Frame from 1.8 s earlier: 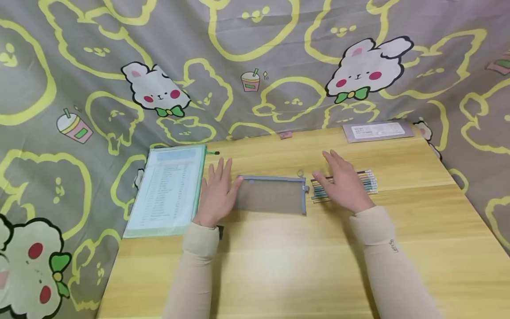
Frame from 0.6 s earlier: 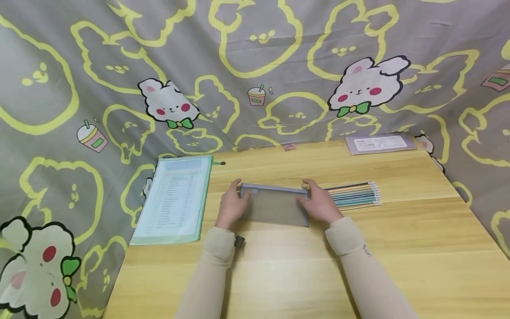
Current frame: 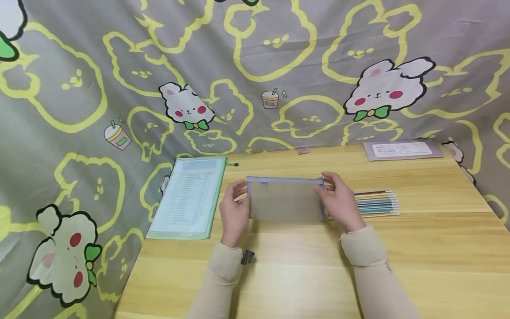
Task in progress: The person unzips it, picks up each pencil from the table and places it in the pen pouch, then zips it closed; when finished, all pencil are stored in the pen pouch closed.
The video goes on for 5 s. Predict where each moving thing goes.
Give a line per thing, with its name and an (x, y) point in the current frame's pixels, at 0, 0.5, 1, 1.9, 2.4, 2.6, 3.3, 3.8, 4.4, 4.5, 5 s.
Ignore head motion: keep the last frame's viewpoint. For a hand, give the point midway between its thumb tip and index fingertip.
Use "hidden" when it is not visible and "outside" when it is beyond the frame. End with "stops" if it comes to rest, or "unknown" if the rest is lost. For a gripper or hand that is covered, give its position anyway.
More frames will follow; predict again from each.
grey mesh zipper pen pouch: (286, 200) (296, 194) (291, 193) (288, 194) (290, 194) (287, 194) stops
left hand: (247, 188) (254, 183) (250, 187) (249, 184) (284, 174) (311, 172) (324, 180) (321, 182) stops
right hand: (320, 179) (335, 171) (330, 174) (326, 185) stops

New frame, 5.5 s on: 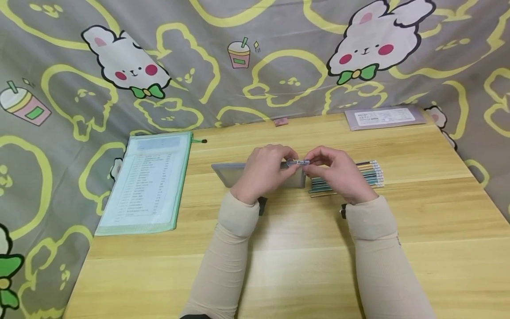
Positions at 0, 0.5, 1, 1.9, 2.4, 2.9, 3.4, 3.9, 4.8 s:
left hand: (298, 163) (287, 162) (278, 163) (258, 164) (243, 165) (218, 166) (211, 166) (210, 168) (217, 165)

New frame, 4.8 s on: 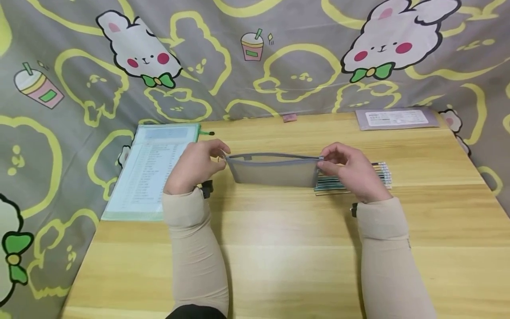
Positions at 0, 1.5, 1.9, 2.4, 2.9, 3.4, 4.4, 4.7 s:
grey mesh zipper pen pouch: (274, 171) (276, 169) (277, 169) (280, 165) (292, 176) (289, 187) (301, 180) (299, 179)
left hand: (225, 158) (241, 148) (282, 164) (285, 171) (287, 176) (288, 177) (283, 160) (287, 164)
right hand: (320, 161) (322, 160) (323, 160) (317, 162) (305, 160) (302, 163) (307, 159) (307, 158)

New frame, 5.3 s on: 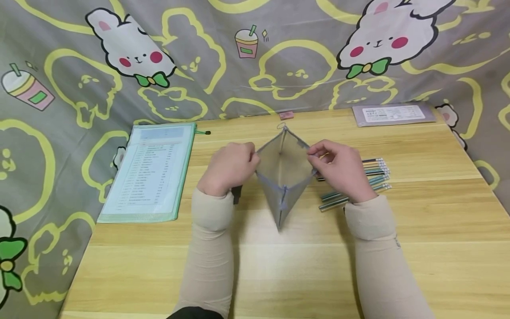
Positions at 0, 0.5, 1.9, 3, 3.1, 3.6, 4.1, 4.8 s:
yellow pencil: (353, 170) (353, 170) (353, 170) (353, 170) (353, 170) (353, 170) (341, 172) (343, 174)
left hand: (251, 160) (237, 160) (258, 163) stops
right hand: (310, 156) (320, 157) (322, 153) (345, 163) (346, 164) (347, 167) (346, 171) (344, 173)

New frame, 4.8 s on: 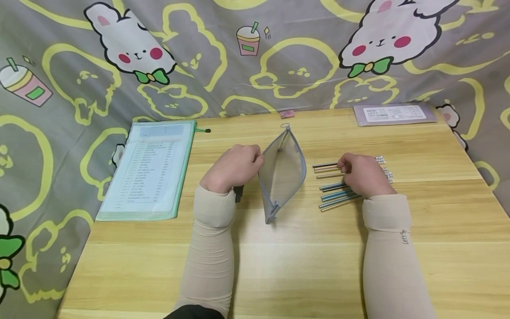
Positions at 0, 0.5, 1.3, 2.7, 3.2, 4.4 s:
yellow pencil: (349, 175) (353, 165) (326, 139) (290, 164) (285, 171) (283, 175)
right hand: (345, 173) (340, 154) (331, 133) (293, 151) (287, 160) (287, 164)

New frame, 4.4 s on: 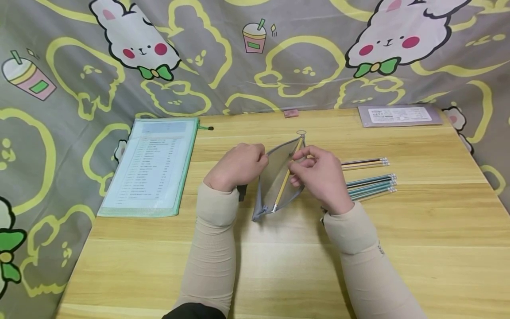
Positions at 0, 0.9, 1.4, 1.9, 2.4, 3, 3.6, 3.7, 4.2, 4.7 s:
right hand: (292, 164) (293, 164) (293, 165) (293, 164) (287, 169) (283, 170) (338, 151) (346, 156) (352, 171) (353, 175)

